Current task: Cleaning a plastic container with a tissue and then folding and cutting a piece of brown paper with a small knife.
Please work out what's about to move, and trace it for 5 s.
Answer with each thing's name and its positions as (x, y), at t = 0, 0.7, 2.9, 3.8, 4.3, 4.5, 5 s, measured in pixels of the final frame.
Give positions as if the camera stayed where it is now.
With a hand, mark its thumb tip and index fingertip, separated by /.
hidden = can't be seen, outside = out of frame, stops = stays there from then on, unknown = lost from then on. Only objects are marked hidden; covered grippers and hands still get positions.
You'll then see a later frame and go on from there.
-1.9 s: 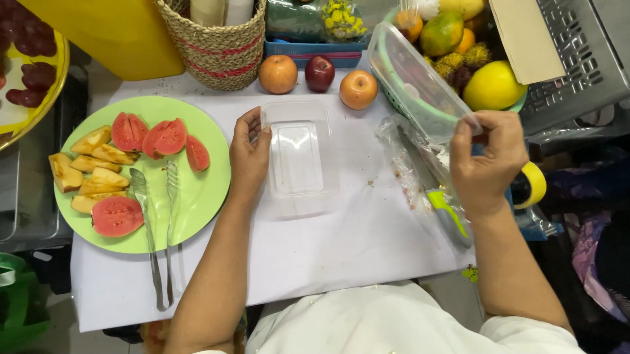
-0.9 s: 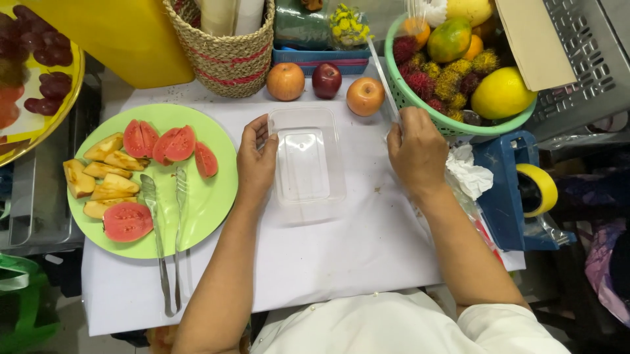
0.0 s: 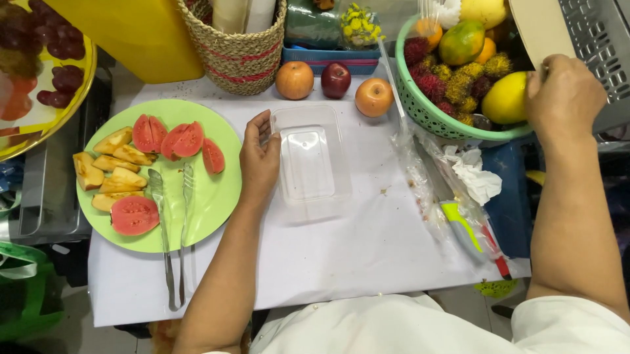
brown paper sheet: hidden hidden hidden hidden (364, 93) (338, 125) (314, 138)
folded stack of brown paper: (541, 31) (551, 34) (549, 51) stops
left hand: (274, 136)/(268, 113) (277, 134)/(268, 112) (452, 261)/(466, 252) (305, 156)/(312, 121) (309, 158)/(302, 175) (303, 146)/(308, 167) (242, 147)/(306, 120)
right hand: (536, 73)/(546, 71) (556, 51)/(578, 61) unknown

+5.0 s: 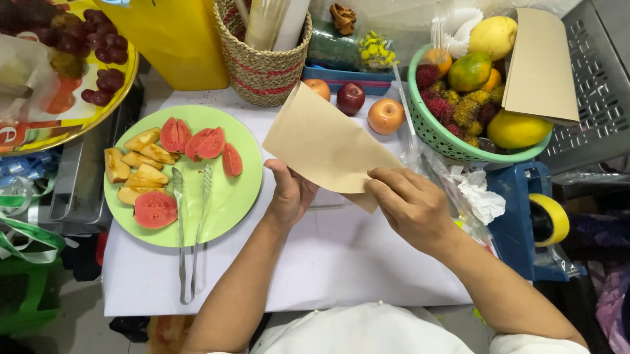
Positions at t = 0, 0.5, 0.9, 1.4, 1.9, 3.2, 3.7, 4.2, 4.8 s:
brown paper sheet: (330, 146) (331, 155) (344, 159) (354, 173) (357, 170) (276, 124) (334, 162) (349, 182) (353, 159)
left hand: (263, 149)/(323, 129) (324, 154)/(335, 148) (337, 162)/(342, 158) (345, 167)/(349, 176) (343, 167)/(345, 181) (262, 130)/(273, 131) (319, 156)/(320, 170) (331, 170)/(329, 188) (332, 170)/(326, 188)
right hand: (375, 183)/(368, 184) (364, 173)/(380, 138) (369, 159)/(379, 139) (379, 138)/(373, 137) (389, 112)/(385, 120) (369, 163)/(363, 162) (383, 159)/(372, 157) (380, 161)/(377, 160) (383, 164)/(379, 159)

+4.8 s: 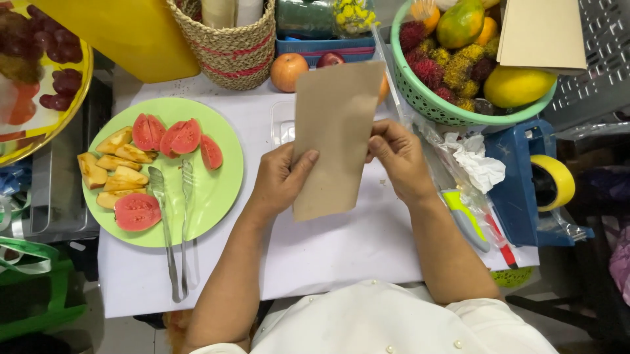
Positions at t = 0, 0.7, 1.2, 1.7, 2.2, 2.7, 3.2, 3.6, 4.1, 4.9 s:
brown paper sheet: (335, 138) (297, 114) (268, 100) (267, 99) (262, 98) (254, 95) (257, 96) (254, 96) stops
folded stack of brown paper: (542, 33) (542, 33) (542, 33) (542, 33) (553, 35) (621, 88) outside outside hidden hidden
left hand: (312, 152)/(309, 171) (282, 133)/(292, 148) (270, 129)/(279, 132) (269, 127)/(276, 124) (264, 126)/(271, 131) (257, 124)/(264, 128) (259, 127)/(264, 129) (260, 126)/(266, 123) (258, 128)/(263, 124) (257, 128)/(262, 138)
right hand: (368, 140)/(364, 134) (351, 162)/(352, 167) (528, 168)/(533, 156) (591, 126)/(614, 102) (563, 55)/(592, 36) unknown

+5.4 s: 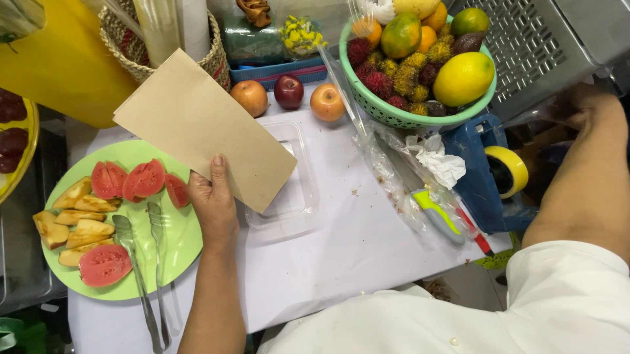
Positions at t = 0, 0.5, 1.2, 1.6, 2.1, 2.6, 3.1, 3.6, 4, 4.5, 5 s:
clear plastic bag: (551, 110) (582, 107) (595, 98) (554, 111) (582, 109) (570, 111) (533, 117) (544, 114) hidden hidden hidden
left hand: (216, 157)/(224, 166) (217, 159)/(227, 165) (215, 161)/(224, 161) (216, 161)/(222, 159) (218, 160)/(223, 157) (218, 161)/(223, 160) (215, 160)/(219, 165) (212, 159)/(218, 170) (213, 156)/(217, 154) (215, 156)/(215, 158) (216, 158)/(216, 160)
right hand: (552, 88)/(551, 85) (617, 98)/(612, 88) outside (557, 95)/(543, 97) (617, 107)/(596, 107) (601, 108)/(585, 108) (534, 95)/(528, 110) (577, 98)/(586, 89) (563, 86)/(580, 48) (540, 115)/(574, 83) (562, 102)/(569, 80)

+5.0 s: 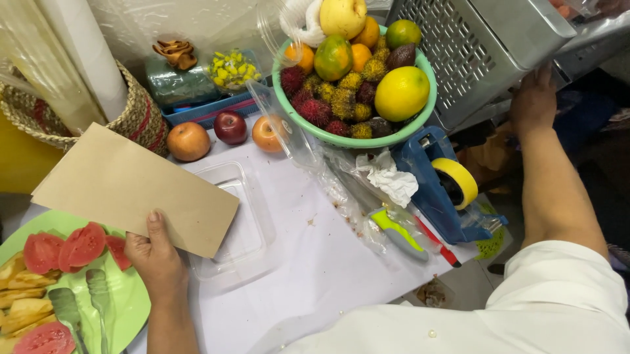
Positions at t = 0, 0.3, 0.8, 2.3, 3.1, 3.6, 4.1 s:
right hand: (516, 95)/(520, 72) (528, 81)/(537, 62) (561, 88)/(568, 83) (468, 111)/(478, 100) (465, 123)/(491, 86) (482, 100)/(483, 85) (496, 88)/(493, 86)

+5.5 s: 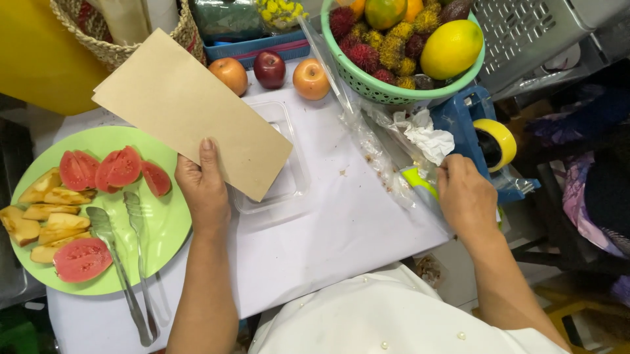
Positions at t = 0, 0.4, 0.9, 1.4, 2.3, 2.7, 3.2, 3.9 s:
small red-handled knife: hidden hidden hidden hidden (445, 184) (445, 184) (505, 198) (389, 150)
right hand: (437, 173)/(444, 169) (430, 173)/(438, 175) (456, 142)/(460, 132) (435, 191)/(437, 185) (457, 198)/(454, 188) (447, 198)/(453, 185) (487, 214)/(504, 221) (383, 169)/(391, 148)

